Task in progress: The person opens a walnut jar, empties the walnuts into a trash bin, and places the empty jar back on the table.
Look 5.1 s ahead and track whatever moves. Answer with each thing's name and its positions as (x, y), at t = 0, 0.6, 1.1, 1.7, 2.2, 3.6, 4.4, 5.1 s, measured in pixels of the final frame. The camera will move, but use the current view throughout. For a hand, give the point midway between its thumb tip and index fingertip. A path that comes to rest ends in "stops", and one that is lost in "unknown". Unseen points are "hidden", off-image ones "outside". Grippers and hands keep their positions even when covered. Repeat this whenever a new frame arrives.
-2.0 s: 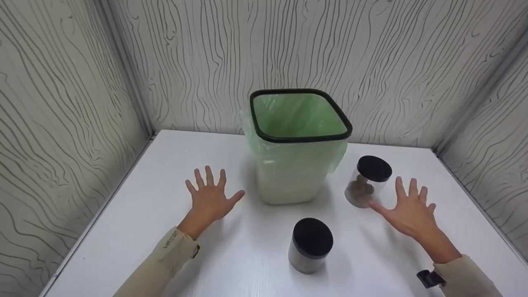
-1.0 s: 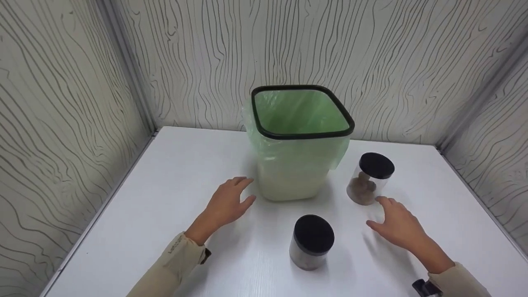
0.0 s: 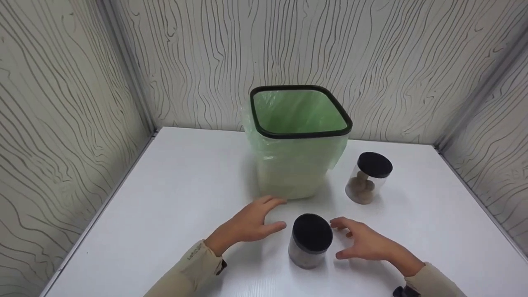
clear plastic jar: (309, 248) (309, 248) (310, 247) (310, 243) (311, 234) (311, 222) stops
black round jar lid: (313, 233) (313, 233) (313, 233) (310, 226) (307, 218) (298, 213) (294, 218) (294, 219)
bunch of walnuts: hidden hidden hidden hidden (318, 243) (317, 227) stops
left hand: (293, 220) (312, 234) (318, 239) (317, 236) (314, 228) (310, 220) (308, 223) (310, 226)
right hand: (339, 246) (324, 252) (324, 253) (320, 246) (318, 238) (314, 234) stops

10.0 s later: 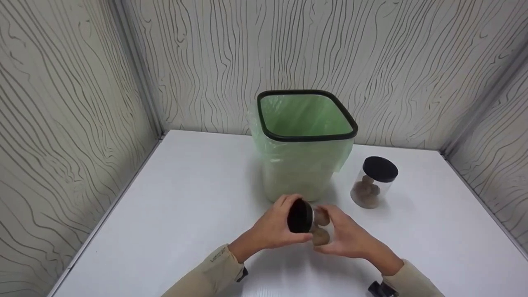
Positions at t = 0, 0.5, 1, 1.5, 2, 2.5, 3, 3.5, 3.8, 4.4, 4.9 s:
black round jar lid: (299, 216) (303, 220) (303, 226) (299, 221) (292, 217) (277, 213) (256, 210) (238, 200) (231, 197) (217, 195) (211, 196)
left hand: (314, 223) (317, 224) (319, 239) (317, 230) (311, 224) (293, 220) (271, 219) (252, 206) (244, 203) (231, 201) (226, 203)
right hand: (320, 234) (323, 235) (322, 240) (323, 237) (324, 232) (329, 230) stops

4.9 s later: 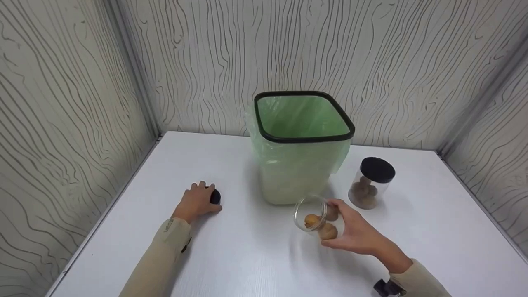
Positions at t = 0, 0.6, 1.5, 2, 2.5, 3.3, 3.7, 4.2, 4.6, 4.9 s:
clear plastic jar: (320, 219) (321, 219) (320, 219) (323, 215) (328, 210) (362, 171) (378, 142) (372, 123) (368, 116) (367, 115)
bunch of walnuts: (324, 222) (325, 223) (324, 222) (327, 220) (333, 215) (365, 175) (382, 148) (378, 129) (374, 123) (373, 120)
left hand: (224, 204) (224, 205) (241, 167) (264, 140) (274, 131) unknown
right hand: (328, 230) (329, 231) (328, 229) (332, 226) (338, 221) (371, 182) (388, 156) (385, 137) (383, 129) (382, 126)

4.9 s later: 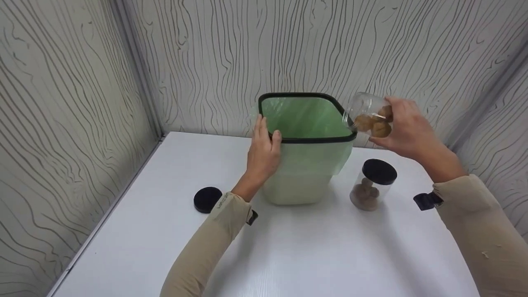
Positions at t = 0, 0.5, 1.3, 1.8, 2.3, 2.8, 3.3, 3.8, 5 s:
clear plastic jar: (370, 116) (365, 114) (352, 111) (362, 110) (368, 113) (379, 122) (381, 138) (385, 157) (365, 204)
right hand: (385, 128) (381, 121) (368, 108) (376, 116) (385, 125) (391, 134) (391, 152) (390, 166) (370, 212)

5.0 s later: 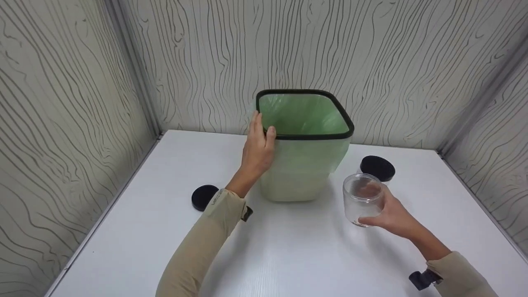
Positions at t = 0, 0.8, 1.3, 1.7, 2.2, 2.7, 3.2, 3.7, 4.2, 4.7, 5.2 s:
clear plastic jar: (364, 200) (348, 215) (343, 214) stops
right hand: (368, 209) (354, 223) (351, 221) (350, 221) (350, 220) (347, 223) (352, 221) (367, 219) (388, 210) (387, 198) (382, 193)

